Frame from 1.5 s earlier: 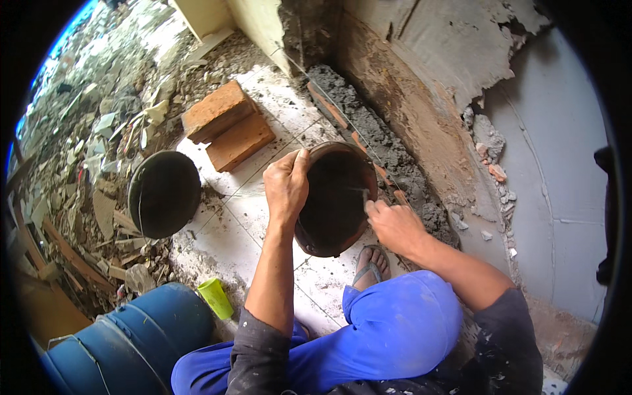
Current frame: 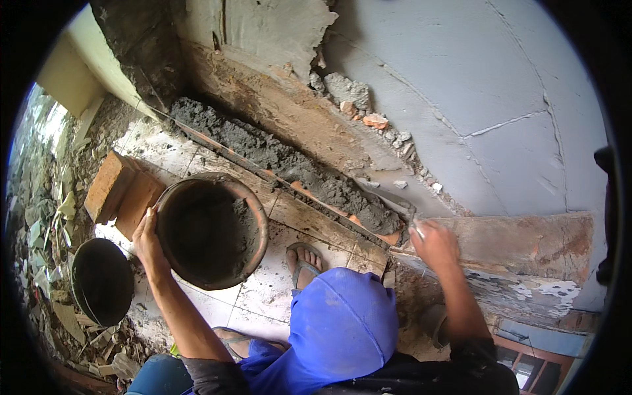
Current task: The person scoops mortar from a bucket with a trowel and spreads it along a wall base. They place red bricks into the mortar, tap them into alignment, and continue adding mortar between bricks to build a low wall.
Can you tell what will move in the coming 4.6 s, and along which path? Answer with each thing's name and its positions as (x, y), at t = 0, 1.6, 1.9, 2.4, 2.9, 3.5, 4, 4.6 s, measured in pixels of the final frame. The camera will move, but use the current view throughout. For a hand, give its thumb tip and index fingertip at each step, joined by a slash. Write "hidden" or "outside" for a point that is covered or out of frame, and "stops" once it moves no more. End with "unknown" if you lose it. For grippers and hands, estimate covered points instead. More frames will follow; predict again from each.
brown mortar bucket: (210, 231) (223, 231) (228, 226) (206, 223) (188, 223) (191, 225) (196, 224) (201, 221)
trowel with pale handle: (405, 210) (263, 236) (276, 218) (290, 231) (410, 227) (383, 204) (393, 201) (215, 111)
left hand: (150, 208)/(160, 203) (180, 202)/(186, 207) (186, 195)/(192, 205) (150, 189)/(152, 194) (134, 202)/(146, 205) (134, 219)/(146, 221) (137, 219)/(151, 222) (143, 209)/(158, 211)
right hand: (409, 231)/(412, 221) (270, 244)/(269, 233) (276, 222)/(285, 220) (320, 240)/(323, 249) (431, 238)/(437, 236) (390, 219)/(390, 219) (400, 217)/(405, 212) (239, 126)/(248, 126)

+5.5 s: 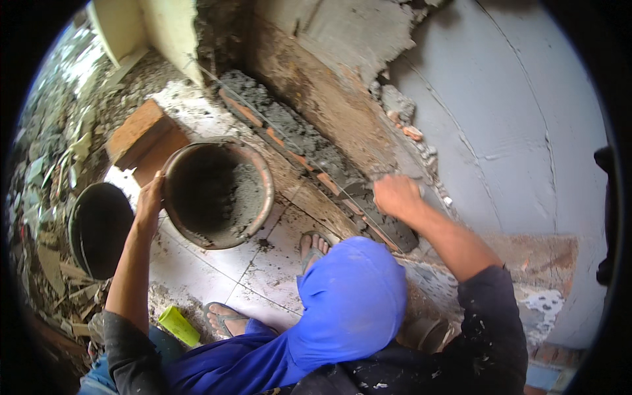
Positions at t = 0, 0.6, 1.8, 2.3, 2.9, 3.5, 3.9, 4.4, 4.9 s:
brown mortar bucket: (217, 194) (233, 191) (226, 194) (260, 196) (186, 185) (201, 185) (213, 185) (221, 180) (220, 182)
trowel with pale handle: (365, 189) (222, 71) (357, 176) (282, 227) (426, 237) (400, 214) (366, 167) (282, 89) (216, 146)
left hand: (158, 171)/(172, 180) (170, 174)/(181, 183) (174, 163)/(185, 165) (227, 154)/(228, 167) (140, 161)/(152, 165) (146, 168)/(157, 178) (151, 166)/(166, 179) (159, 165)/(170, 171) (161, 164)/(171, 170)
right hand: (385, 198)/(386, 199) (242, 65)/(244, 65) (386, 204)/(389, 198) (289, 232)/(296, 235) (440, 250)/(438, 244) (408, 228)/(408, 224) (374, 179)/(375, 175) (281, 88)/(283, 92) (237, 133)/(241, 130)

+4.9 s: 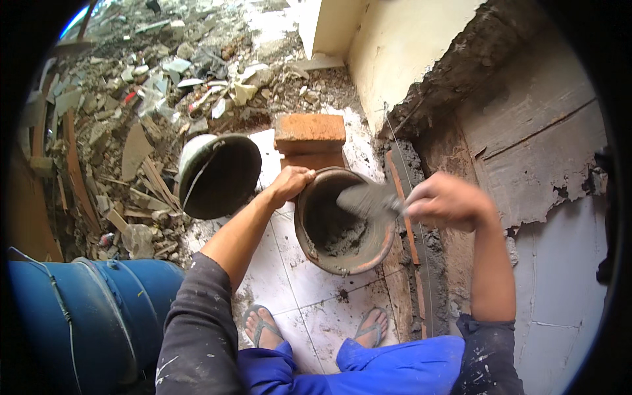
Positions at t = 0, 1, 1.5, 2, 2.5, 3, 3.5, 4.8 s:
brown mortar bucket: (344, 222) (304, 265) stops
trowel with pale handle: (383, 203) (325, 261) stops
red brick: (309, 129) (361, 145) (420, 170) (413, 160) (411, 157) (408, 157) (411, 156) (414, 165)
left hand: (314, 172)/(317, 183) (261, 260)/(257, 240) (345, 344)/(340, 302) (270, 288)/(261, 269) (266, 261)/(260, 248) (261, 246)/(254, 239) (262, 247)/(252, 240) (331, 339)/(328, 282)
right hand: (411, 210)/(410, 207) (360, 153)/(367, 136) (414, 184)/(422, 170) (403, 171)/(410, 158) (402, 168)/(404, 155) (404, 169)/(401, 156) (403, 163)/(401, 151) (306, 153)/(304, 119)

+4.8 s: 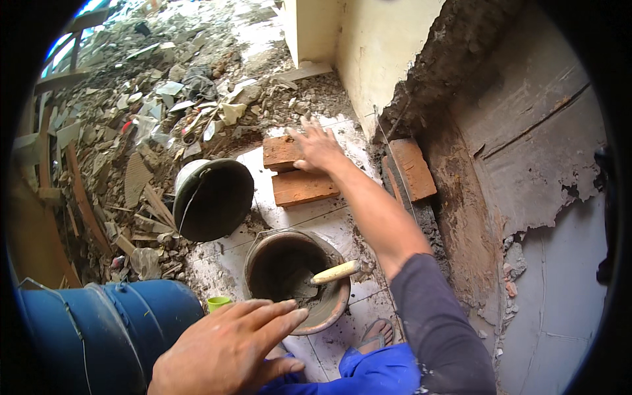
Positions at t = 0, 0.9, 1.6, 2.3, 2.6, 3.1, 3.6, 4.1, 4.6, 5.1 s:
trowel with pale handle: (318, 278) (318, 278) (318, 278) (318, 278) (318, 278) (318, 278) (318, 278) (318, 278) (333, 270) (314, 277)
red brick: (411, 169) (411, 169) (411, 169) (411, 169) (411, 169) (411, 169) (407, 162) (417, 160) (400, 241) (253, 267)
red brick: (288, 151) (443, 244) (431, 229) (432, 238) stops
left hand: (299, 364)/(299, 310) (273, 350)/(275, 310) (282, 334)/(270, 297) (288, 339)/(279, 302) (294, 387)/(288, 339) outside/(256, 352) (283, 384)/(287, 332) (287, 380)/(294, 331) (350, 284)/(346, 259) (239, 253)/(250, 230)
right hand: (298, 168)/(292, 133) (432, 259)/(447, 239) (432, 238)/(434, 226) (383, 225)/(386, 210) (309, 205)/(302, 175) (306, 190)/(291, 172) (404, 169)/(420, 147) (414, 169)/(431, 142) (430, 238)/(402, 231) (323, 278)/(327, 260)

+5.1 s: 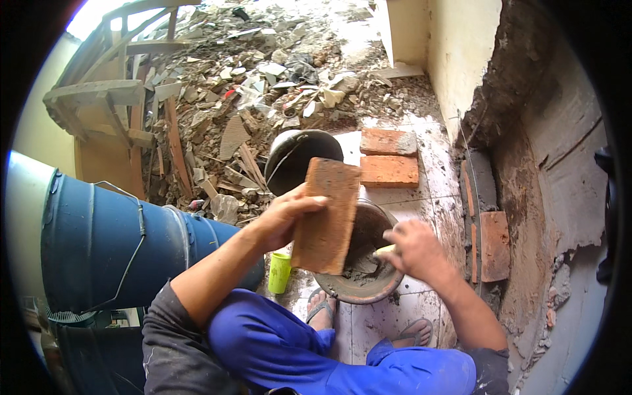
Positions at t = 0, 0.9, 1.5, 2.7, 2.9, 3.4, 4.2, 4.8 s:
trowel with pale handle: (377, 255) (386, 138) (534, 53) (385, 261) stops
red brick: (327, 215) (350, 161) (358, 159) (316, 175) (381, 188) (488, 195) (481, 166) (479, 163)
red half brick: hidden hidden hidden hidden (327, 210) (339, 219) (279, 315) (287, 283)
left hand: (319, 196)/(333, 187) (322, 156)/(348, 142) (331, 150)/(358, 137) (299, 168)/(329, 159) (335, 177)/(365, 180) (348, 183)/(368, 205) (290, 296)/(281, 304) (303, 270)/(292, 271)
right hand: (385, 250)/(392, 236) (393, 188)/(408, 171) (478, 154)/(474, 141) (399, 280)/(409, 263) (380, 218)/(397, 172) (476, 201)/(496, 179) (473, 172)/(493, 154) (471, 171)/(485, 159)

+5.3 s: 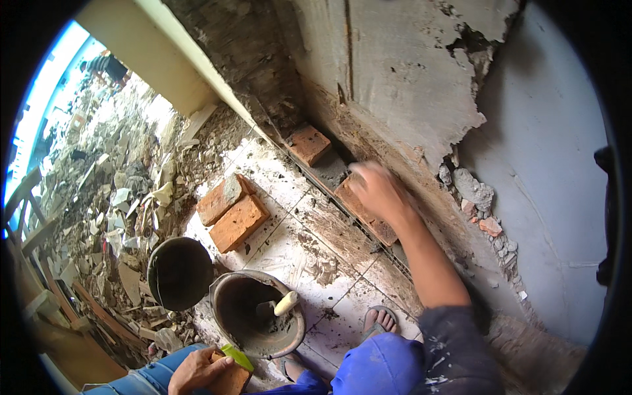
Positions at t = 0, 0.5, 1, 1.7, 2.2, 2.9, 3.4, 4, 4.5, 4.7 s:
red brick: (365, 207) (361, 191) (346, 178) (344, 179) (353, 184) stops
red brick: (238, 223) (238, 223) (238, 223) (238, 223) (236, 227) (319, 247) (424, 248) (409, 236) stops
red half brick: (228, 375) (232, 368) (233, 375) (226, 322) (196, 369) (211, 362) (225, 328) (222, 323) (215, 318) (212, 313)
left hand: (233, 360)/(223, 360) (239, 351)/(230, 347) (241, 359)/(231, 354) (211, 292)/(224, 305) (167, 344)/(184, 350) (186, 334)/(201, 342) (208, 293)/(223, 306) (203, 287)/(219, 300) (195, 284)/(212, 297) (193, 279)/(212, 292)
right hand: (351, 188)/(351, 163) (368, 217)/(372, 186) (352, 205)/(356, 174) (350, 209)/(355, 175) (251, 244)/(256, 206) (330, 276)/(329, 232) (420, 271)/(430, 241) (415, 267)/(418, 241) stops

